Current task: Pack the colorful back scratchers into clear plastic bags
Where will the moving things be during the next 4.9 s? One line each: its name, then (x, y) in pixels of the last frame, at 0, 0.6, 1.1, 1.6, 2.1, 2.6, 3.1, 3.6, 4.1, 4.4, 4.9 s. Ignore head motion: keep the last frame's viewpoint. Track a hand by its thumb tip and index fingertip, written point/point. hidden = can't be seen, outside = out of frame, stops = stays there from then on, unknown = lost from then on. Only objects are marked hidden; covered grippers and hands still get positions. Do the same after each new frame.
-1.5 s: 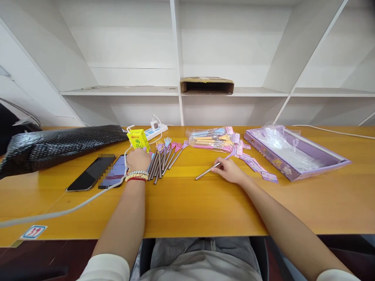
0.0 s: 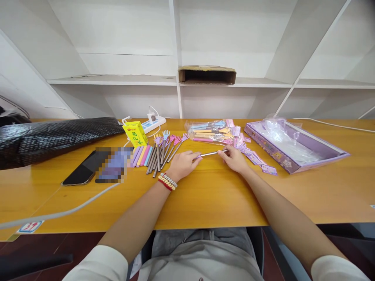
purple-claw telescopic back scratcher: (216, 153) (216, 153) (216, 155) (217, 155) (217, 151) (216, 155) (214, 160) (213, 163) (211, 160) (207, 162) (207, 163)
purple handle grip: (196, 158) (196, 158) (196, 162) (198, 161) (197, 160) (197, 161) (194, 162) (196, 164) (189, 160) (188, 161) (187, 163)
left hand: (201, 159)/(201, 155) (202, 158)/(202, 154) (204, 161)/(205, 162) (206, 161)/(205, 159) (206, 158)/(203, 160) (203, 161)/(204, 159) (204, 161)/(191, 166) (208, 163)/(196, 165) (199, 155)/(187, 162) (195, 155)/(187, 162) (203, 158)/(195, 165)
right hand: (219, 152)/(224, 156) (218, 153)/(222, 157) (218, 154)/(223, 157) (213, 156)/(216, 159) (218, 152)/(218, 148) (215, 156)/(218, 154) (217, 159)/(219, 163) (211, 161)/(215, 168) (214, 161)/(217, 164) (209, 162)/(216, 164) (206, 164)/(213, 166)

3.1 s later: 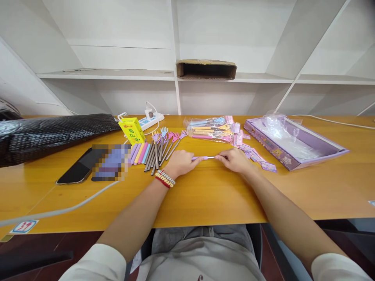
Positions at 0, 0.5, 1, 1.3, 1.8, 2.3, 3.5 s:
purple-claw telescopic back scratcher: (213, 158) (212, 161) (211, 157) (207, 159) (206, 160) (202, 155) (191, 159)
purple handle grip: (193, 159) (195, 161) (188, 157) (187, 159) (186, 161) (183, 157) (175, 164)
left hand: (203, 159)/(190, 163) (207, 161)/(195, 162) (199, 152)/(186, 160) (194, 153)/(186, 159) (202, 155)/(195, 162) (203, 158)/(199, 156) (207, 157)/(200, 158)
right hand: (217, 157)/(219, 161) (211, 158)/(215, 165) (213, 158)/(217, 161) (208, 160)/(215, 161) (205, 161)/(213, 163) (213, 157)/(212, 154) (215, 149)/(214, 154)

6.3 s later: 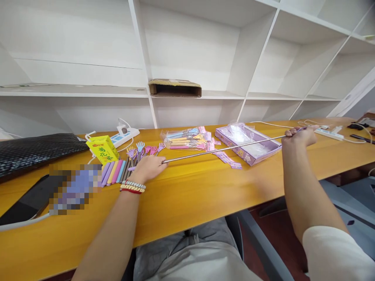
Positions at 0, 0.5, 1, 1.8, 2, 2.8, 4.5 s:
purple-claw telescopic back scratcher: (220, 151) (222, 152) (219, 155) (176, 165) (178, 165) (177, 165) (187, 156)
purple handle grip: (144, 165) (151, 164) (153, 166) (160, 173) (162, 173) (160, 171) (121, 155)
left hand: (166, 163)/(161, 168) (168, 164)/(160, 168) (165, 165)/(161, 169) (174, 166)/(171, 171) (175, 166)/(171, 171) (180, 167)/(176, 164) (139, 155)/(142, 154)

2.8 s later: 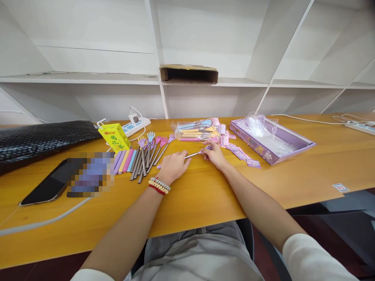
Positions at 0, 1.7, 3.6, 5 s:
purple-claw telescopic back scratcher: (187, 157) (198, 148) (209, 156) (189, 165)
purple handle grip: (170, 162) (131, 144) (136, 148) (169, 163)
left hand: (190, 159)/(187, 156) (149, 145)/(151, 144) (154, 152)/(152, 153) (200, 171)/(195, 165)

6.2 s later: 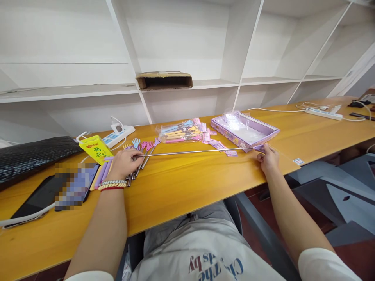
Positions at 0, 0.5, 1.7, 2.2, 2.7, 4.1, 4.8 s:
purple-claw telescopic back scratcher: (189, 152) (187, 157) (187, 155) (185, 155) (189, 160) (179, 161) (177, 162)
purple handle grip: (121, 158) (120, 158) (121, 161) (118, 159) (154, 163) (167, 165) (165, 167)
left hand: (142, 157)/(143, 157) (141, 157)/(140, 158) (140, 160)/(137, 160) (144, 158)/(135, 162) (176, 165)/(172, 159) (180, 163)/(178, 164) (178, 164)/(177, 164)
right hand: (264, 143)/(262, 147) (268, 143)/(260, 148) (262, 144)/(258, 144) (277, 142)/(257, 145) unknown

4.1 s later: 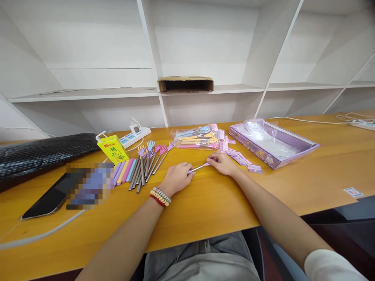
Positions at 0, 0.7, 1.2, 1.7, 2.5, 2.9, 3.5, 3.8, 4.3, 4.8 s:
clear plastic bag: hidden hidden hidden (270, 143) (196, 165) (193, 166) (186, 161) (190, 165) (197, 163) (211, 154)
left hand: (194, 173)/(191, 173) (192, 173)/(190, 173) (191, 174)/(189, 174) (191, 174)/(189, 174) (190, 175)/(189, 174) (192, 169)/(187, 161) (185, 161)/(180, 158) (188, 163)/(184, 156) (182, 161)/(178, 157) (193, 174)/(190, 172)
right hand: (208, 160)/(206, 163) (226, 145)/(225, 148) (269, 135)/(273, 141) (276, 134)/(278, 135) (199, 168)/(195, 169) (201, 168)/(198, 168) (201, 163)/(199, 160) (199, 169)/(198, 169) (203, 158)/(202, 160) (213, 150)/(215, 151)

